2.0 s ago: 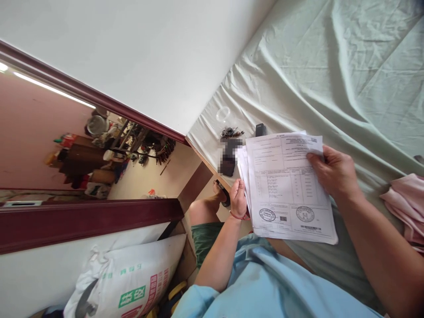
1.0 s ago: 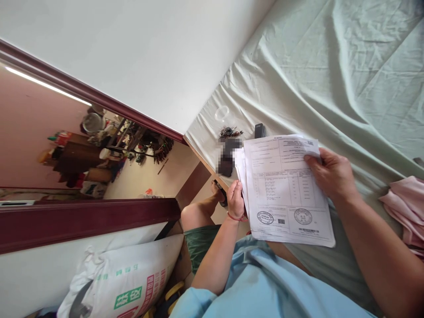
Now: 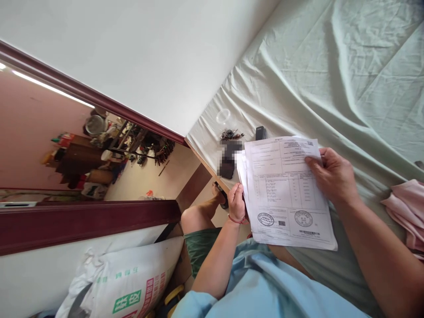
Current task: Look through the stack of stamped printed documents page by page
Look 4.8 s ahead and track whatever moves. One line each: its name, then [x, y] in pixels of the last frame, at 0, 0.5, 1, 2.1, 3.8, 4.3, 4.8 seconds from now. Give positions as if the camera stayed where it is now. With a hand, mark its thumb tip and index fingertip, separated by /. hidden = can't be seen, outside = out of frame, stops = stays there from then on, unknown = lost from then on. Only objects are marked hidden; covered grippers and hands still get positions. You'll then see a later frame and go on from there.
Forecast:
right hand: [305, 158]/[307, 160] [305, 159]/[306, 159] [304, 159]/[305, 158] [302, 161]/[306, 155] [309, 160]/[313, 166] [313, 159]/[318, 162] [311, 159]/[315, 160]

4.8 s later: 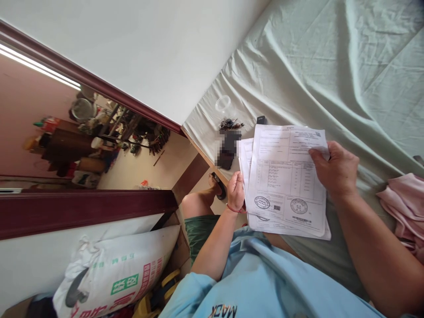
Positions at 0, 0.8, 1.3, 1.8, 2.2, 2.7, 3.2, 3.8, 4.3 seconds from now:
left hand: [241, 173]/[245, 181] [242, 174]/[243, 184] [243, 174]/[241, 187] [243, 174]/[238, 188] [243, 174]/[239, 188] [243, 176]/[240, 188] [243, 175]/[239, 187] [242, 173]/[244, 182] [243, 174]/[244, 184]

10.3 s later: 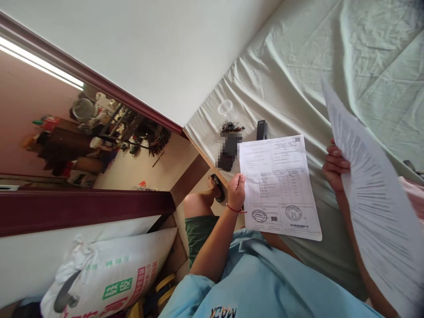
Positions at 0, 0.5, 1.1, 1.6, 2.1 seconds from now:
stack of stamped printed documents: [278, 186] [276, 185] [285, 188] [288, 191] [285, 187]

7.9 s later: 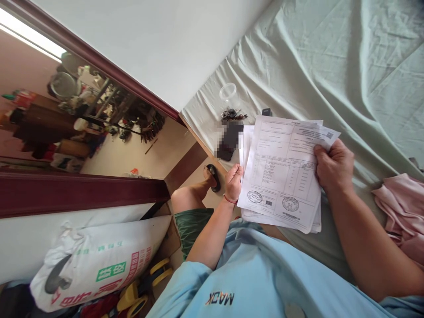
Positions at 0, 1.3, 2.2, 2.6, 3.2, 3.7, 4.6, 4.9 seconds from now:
stack of stamped printed documents: [283, 173] [280, 175] [282, 176] [282, 182] [281, 182] [293, 194] [289, 195] [289, 196]
right hand: [314, 148]/[311, 141] [305, 150]/[304, 146] [316, 145]/[323, 151] [310, 146]/[316, 155] [307, 147]/[308, 151] [308, 146]/[301, 132] [293, 140]/[288, 144] [288, 142]/[283, 146]

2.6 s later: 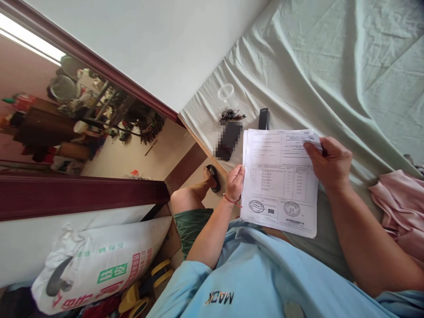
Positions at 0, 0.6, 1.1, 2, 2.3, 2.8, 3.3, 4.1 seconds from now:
stack of stamped printed documents: [280, 180] [279, 180] [290, 192] [287, 193] [287, 195] [288, 195] [288, 199] [288, 198]
left hand: [244, 167]/[244, 177] [245, 168]/[245, 177] [258, 183]/[255, 190] [254, 174]/[258, 177] [255, 175]/[257, 179] [253, 174]/[256, 180] [255, 163]/[261, 168] [252, 161]/[261, 168]
right hand: [306, 145]/[313, 154] [303, 146]/[304, 149] [304, 145]/[297, 131] [289, 138]/[285, 143] [285, 141]/[281, 146] [273, 137]/[269, 142] [261, 144]/[260, 150] [261, 143]/[262, 149]

